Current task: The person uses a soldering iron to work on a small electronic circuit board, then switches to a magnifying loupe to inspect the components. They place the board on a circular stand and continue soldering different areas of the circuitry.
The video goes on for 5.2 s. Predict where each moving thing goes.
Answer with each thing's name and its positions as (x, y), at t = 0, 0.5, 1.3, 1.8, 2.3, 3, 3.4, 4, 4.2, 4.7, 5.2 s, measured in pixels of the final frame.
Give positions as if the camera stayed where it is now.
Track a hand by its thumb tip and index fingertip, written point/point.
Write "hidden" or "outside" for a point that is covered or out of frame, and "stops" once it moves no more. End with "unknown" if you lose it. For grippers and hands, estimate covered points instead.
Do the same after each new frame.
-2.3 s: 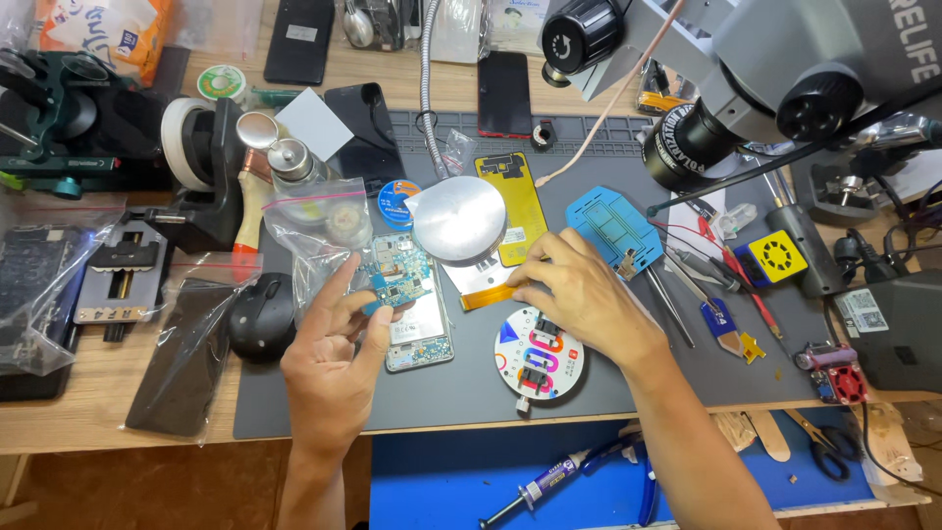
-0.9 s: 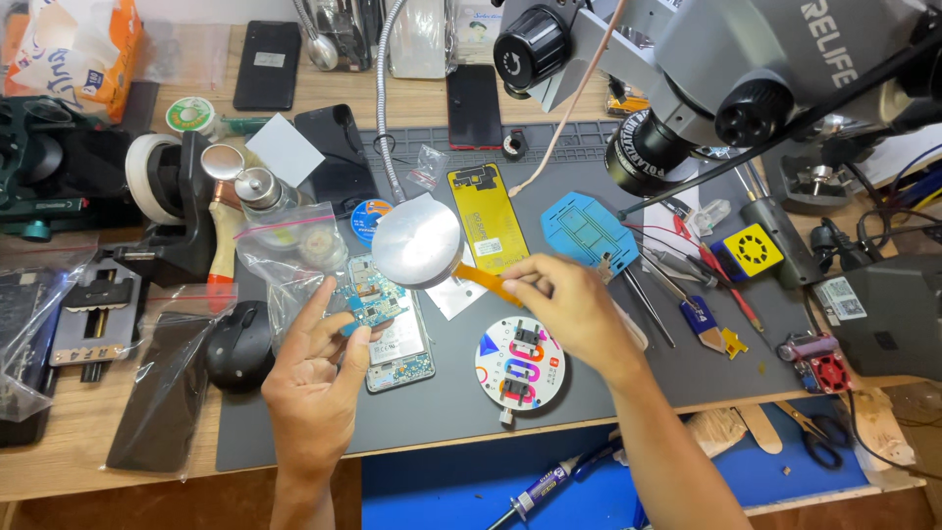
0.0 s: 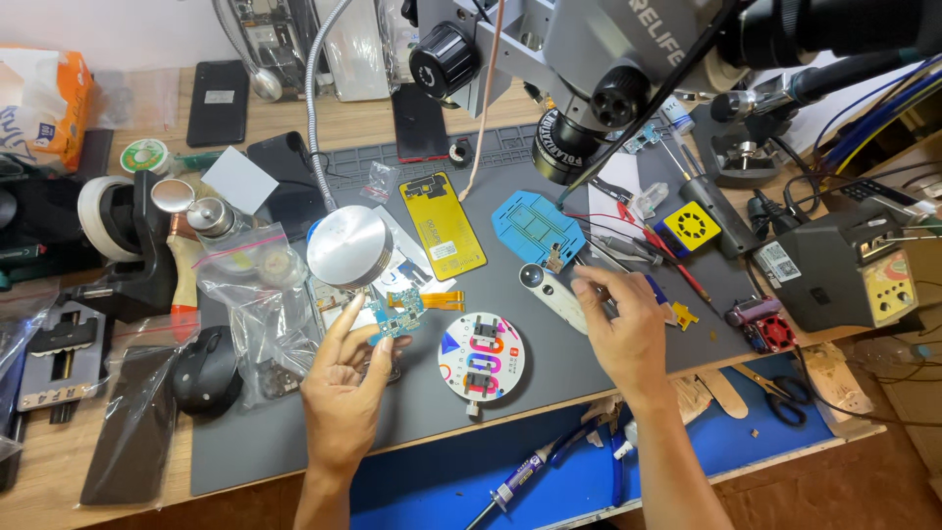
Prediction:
small blue circuit board: (395, 312) (448, 334) (472, 347) (471, 346) (467, 347) (462, 341) (459, 341) (462, 345) stops
left hand: (389, 345)/(360, 296) (440, 362)/(412, 317) (464, 378)/(445, 343) (454, 370)/(446, 323) (451, 376)/(440, 327) (449, 371)/(441, 324) (446, 369)/(437, 324) (448, 369)/(439, 327) stops
right hand: (578, 286)/(578, 270) (578, 324)/(580, 304) (485, 421)/(506, 323) (487, 406)/(512, 316) (480, 423)/(493, 306) (484, 403)/(483, 306) (483, 414)/(512, 376) (479, 401)/(493, 407) (475, 410)/(491, 400) stops

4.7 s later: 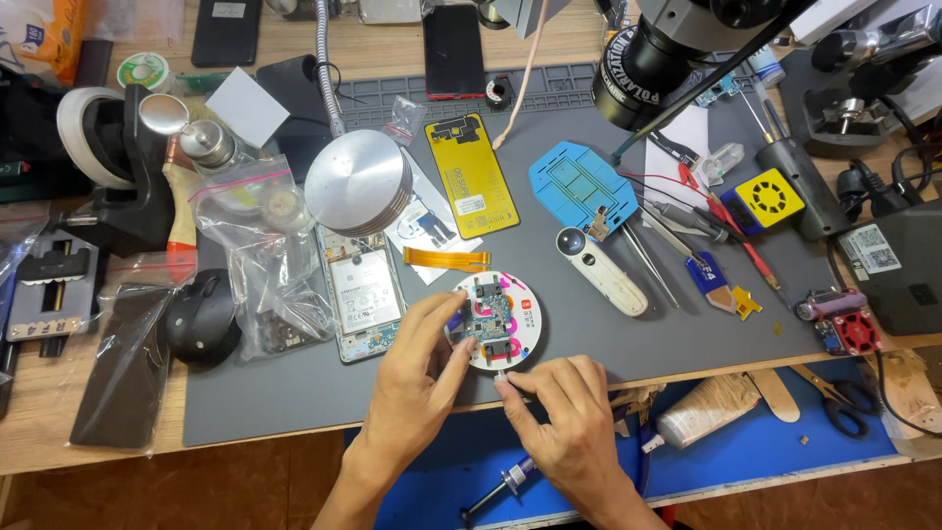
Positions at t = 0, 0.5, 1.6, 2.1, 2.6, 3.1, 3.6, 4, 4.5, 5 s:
right hand: (500, 384)/(511, 381) (498, 390)/(506, 383) (494, 384)/(515, 390) (494, 389)/(513, 379) (498, 384)/(510, 383) (496, 386)/(511, 379) (496, 391)/(510, 375) (498, 385)/(511, 377) (552, 378)/(558, 361) (693, 366)/(673, 340)

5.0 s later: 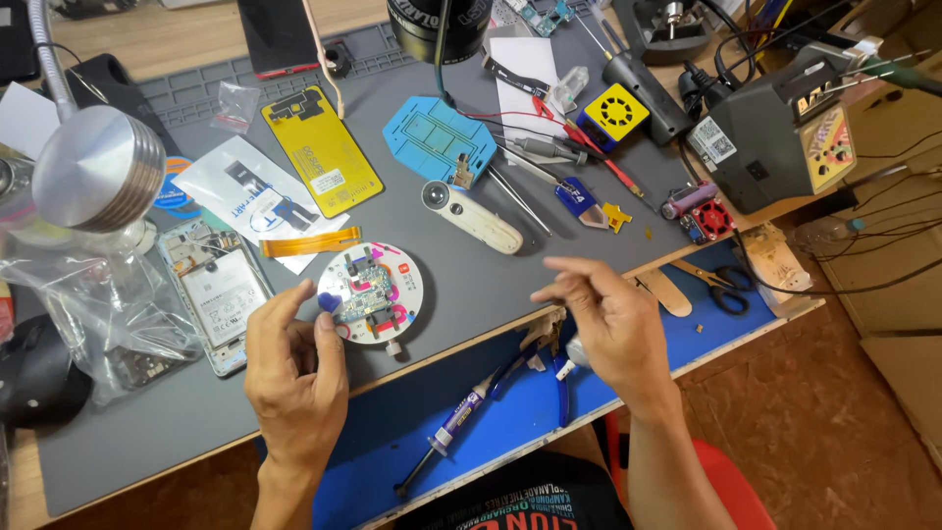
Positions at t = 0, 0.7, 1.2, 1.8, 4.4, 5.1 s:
round white board holder: (369, 293) (369, 293) (369, 293) (366, 292) (429, 264) (429, 264)
flux syringe with black plunger: (453, 424) (452, 414) (495, 238) (470, 225) hidden hidden
soldering iron with green grip: (898, 74) hidden hidden hidden outside outside
left hand: (321, 320)/(308, 289) (390, 362)/(324, 277) (404, 360)/(327, 275) (399, 357)/(325, 273) unknown
right hand: (560, 289)/(543, 270) (452, 428)/(414, 411) (536, 185)/(475, 266) (454, 168)/(443, 245) outside outside

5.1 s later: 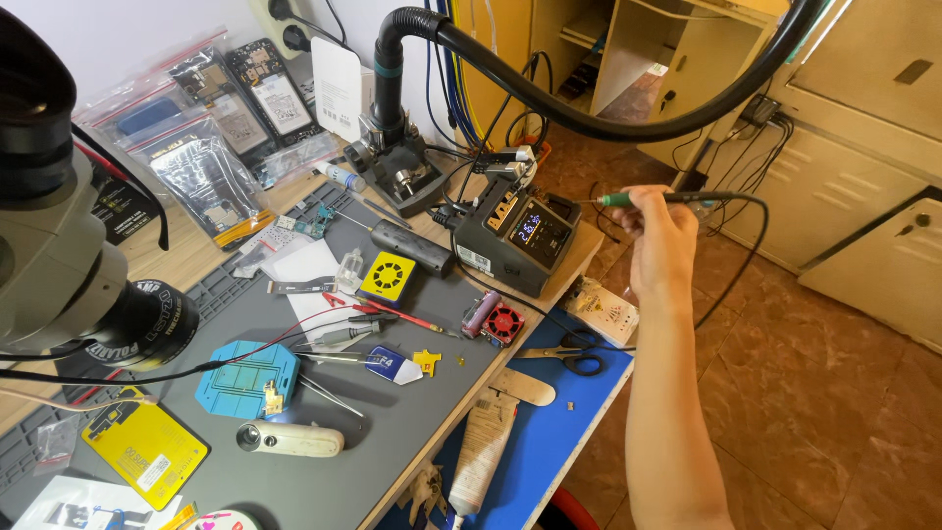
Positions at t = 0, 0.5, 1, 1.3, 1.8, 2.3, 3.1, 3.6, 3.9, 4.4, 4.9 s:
round white board holder: (221, 523) outside outside outside outside outside stops
soldering iron with green grip: (642, 199) (393, 399) (265, 484) (224, 513) outside outside stops
right hand: (631, 194)/(620, 195) (373, 426)/(371, 404) (242, 502)/(245, 486) outside/(208, 518) outside outside stops

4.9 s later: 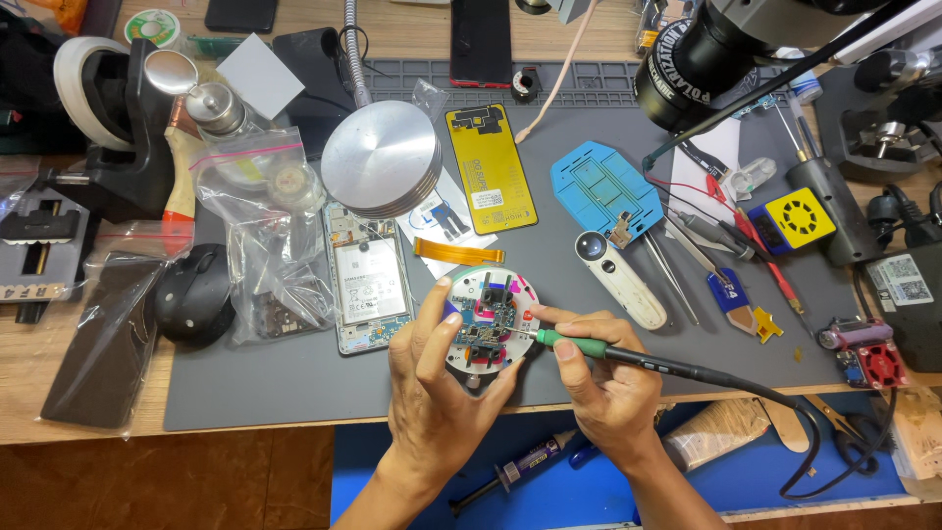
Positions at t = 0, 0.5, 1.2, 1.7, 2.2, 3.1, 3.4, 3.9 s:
small blue circuit board: (486, 321) (487, 321) (483, 321) (480, 319) (467, 320) (471, 335) (430, 280) (432, 290)
round white board holder: (490, 318) (491, 318) (489, 320) (486, 318) (474, 314) (468, 324) (421, 274) (428, 282)
soldering iron with green grip: (601, 349) (601, 349) (603, 356) (609, 357) (583, 341) (567, 248) (552, 315) (522, 339)
left hand: (516, 349)/(457, 328) (516, 349)/(457, 328) (516, 349)/(452, 328) (514, 351)/(445, 327) (520, 362)/(416, 304) (393, 310)/(488, 304) (353, 293)/(431, 254) (360, 295)/(430, 256)
right hand: (563, 344)/(564, 337) (563, 344)/(563, 336) (562, 348)/(568, 341) (575, 347)/(577, 338) (554, 349)/(550, 307) (541, 247)/(529, 206) (518, 306)/(515, 285) (487, 328)/(490, 307)

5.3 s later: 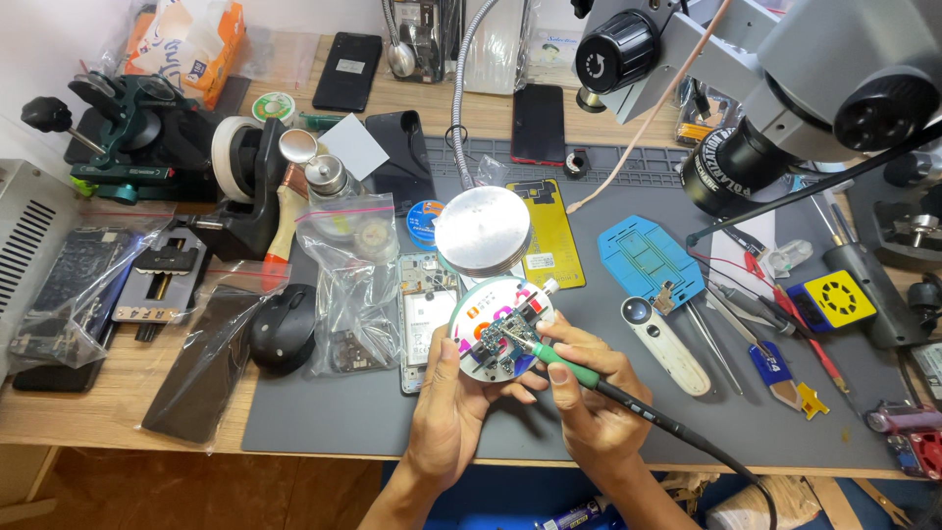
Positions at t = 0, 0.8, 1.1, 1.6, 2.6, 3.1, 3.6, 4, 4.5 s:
small blue circuit board: (503, 339) (503, 339) (503, 339) (503, 339) (509, 358) (504, 359) stops
round white board holder: (500, 328) (500, 329) (501, 329) (500, 329) (511, 350) (504, 351) stops
soldering iron with green grip: (590, 378) (590, 378) (590, 378) (590, 377) (632, 375) (627, 378) stops
left hand: (451, 342)/(491, 336) (451, 342)/(494, 332) (451, 343)/(494, 334) (451, 343)/(493, 335) (443, 344)/(499, 328) (439, 337)/(489, 311) (432, 336)/(492, 313) stops
right hand: (559, 366)/(561, 355) (560, 369)/(562, 356) (560, 368)/(561, 355) (560, 369)/(561, 356) (606, 369)/(608, 345) (597, 367)/(595, 357) (587, 369)/(587, 362) stops

